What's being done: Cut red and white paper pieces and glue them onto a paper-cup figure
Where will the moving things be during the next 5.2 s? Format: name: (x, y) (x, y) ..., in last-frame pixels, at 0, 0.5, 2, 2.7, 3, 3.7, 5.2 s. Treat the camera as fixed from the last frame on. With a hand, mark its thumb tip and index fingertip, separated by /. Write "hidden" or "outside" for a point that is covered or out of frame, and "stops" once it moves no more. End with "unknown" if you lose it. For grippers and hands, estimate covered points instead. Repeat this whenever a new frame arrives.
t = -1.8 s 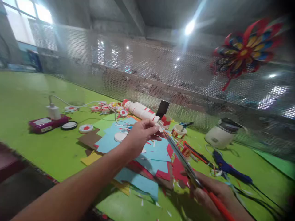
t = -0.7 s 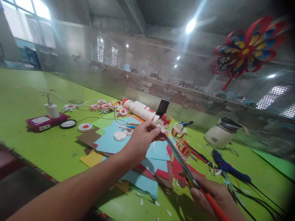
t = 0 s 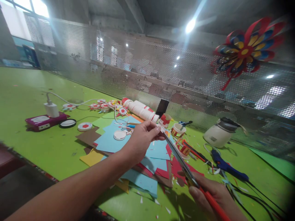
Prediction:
red and yellow handled scissors: (192, 179) (192, 179) (195, 180) (196, 180) (195, 190) (194, 178) (194, 178)
right hand: (187, 187)/(178, 175) (188, 186)/(177, 174) (194, 192)/(180, 181) (194, 191)/(183, 185) (194, 206)/(183, 193) (191, 187)/(180, 179) (192, 186)/(179, 178)

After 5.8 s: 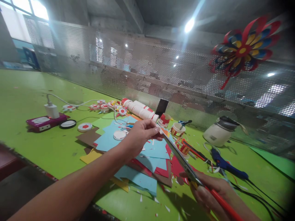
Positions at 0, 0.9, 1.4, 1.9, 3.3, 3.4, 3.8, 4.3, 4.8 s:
red and yellow handled scissors: (194, 176) (196, 178) (197, 180) (198, 182) (196, 177) stops

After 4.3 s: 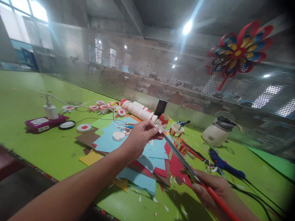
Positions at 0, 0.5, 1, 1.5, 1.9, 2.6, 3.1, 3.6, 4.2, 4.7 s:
red and yellow handled scissors: (194, 176) (192, 177) (191, 176) (191, 176) (191, 176) (191, 176) (190, 176) (190, 176) (192, 171) (193, 168)
small white paper piece: (160, 130) (160, 130) (159, 129) (159, 130) (159, 130) (160, 132) (161, 133) (161, 133) (161, 133) (166, 139)
left hand: (161, 129)/(157, 131) (160, 128)/(158, 130) (161, 128)/(157, 130) (161, 129)/(158, 131) (161, 129)/(158, 131) (162, 130)/(159, 133) (163, 130)/(159, 133) (163, 131)/(159, 135) (163, 131)/(160, 135) (166, 136)/(165, 140)
right hand: (189, 184)/(181, 178) (188, 184)/(178, 176) (185, 183)/(178, 177) (186, 181)/(177, 176) (185, 182)/(177, 176) (185, 183)/(177, 178) (184, 182)/(177, 176) (185, 183)/(177, 174) (189, 175)/(180, 172) (188, 171)/(180, 167)

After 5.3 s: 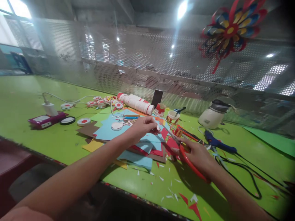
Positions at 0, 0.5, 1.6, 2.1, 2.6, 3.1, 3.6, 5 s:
red and yellow handled scissors: (181, 146) (177, 149) (175, 154) stops
left hand: (159, 125)/(157, 128) (152, 121)/(150, 121) (150, 122)/(145, 119) (142, 121)/(141, 118) (139, 120)/(140, 116) (138, 119)/(140, 115) (139, 125)/(141, 124) (143, 137)/(149, 142)
right hand: (175, 148)/(175, 139) (176, 156)/(176, 142) (214, 128)/(207, 130) (173, 142)/(170, 142) (145, 137)/(142, 133) (138, 135)/(141, 137) (145, 132)/(145, 135) (156, 141)/(151, 145)

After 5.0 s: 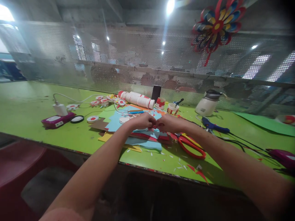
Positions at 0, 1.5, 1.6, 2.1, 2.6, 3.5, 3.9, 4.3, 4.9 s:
small red paper piece: (156, 125) (161, 122) (161, 121) (162, 120) (163, 125) (157, 127) (157, 127) (156, 127) (164, 122)
left hand: (151, 126)/(156, 129) (160, 122)/(160, 120) (162, 122)/(161, 119) (164, 123)/(163, 119) (160, 126)/(161, 126) (157, 129)/(157, 128) (156, 129)/(156, 128) (155, 128)/(156, 128) (162, 120)/(165, 126)
right hand: (162, 128)/(158, 132) (162, 123)/(161, 123) (163, 122)/(162, 121) (163, 120)/(164, 123) (165, 124)/(164, 127) (159, 126)/(158, 127) (159, 126)/(158, 128) (160, 127)/(159, 130) (165, 120)/(167, 125)

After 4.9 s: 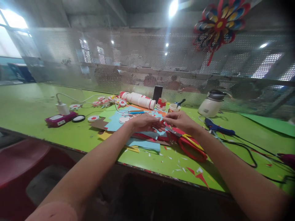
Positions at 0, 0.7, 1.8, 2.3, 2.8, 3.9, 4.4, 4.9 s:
small red paper piece: (162, 122) (162, 121) (162, 115) (163, 116) (163, 116) (163, 118) (166, 125) (168, 120)
left hand: (161, 120)/(164, 126) (162, 122)/(163, 126) (161, 116)/(163, 119) (163, 115)/(164, 118) (163, 115)/(164, 118) (163, 117)/(165, 120) (166, 125)/(167, 128) (166, 119)/(170, 124)
right hand: (163, 119)/(166, 125) (164, 120)/(163, 123) (165, 116)/(161, 108) (162, 119)/(159, 110) (162, 119)/(160, 111) (165, 118)/(162, 110) (168, 123)/(167, 125) (170, 118)/(170, 121)

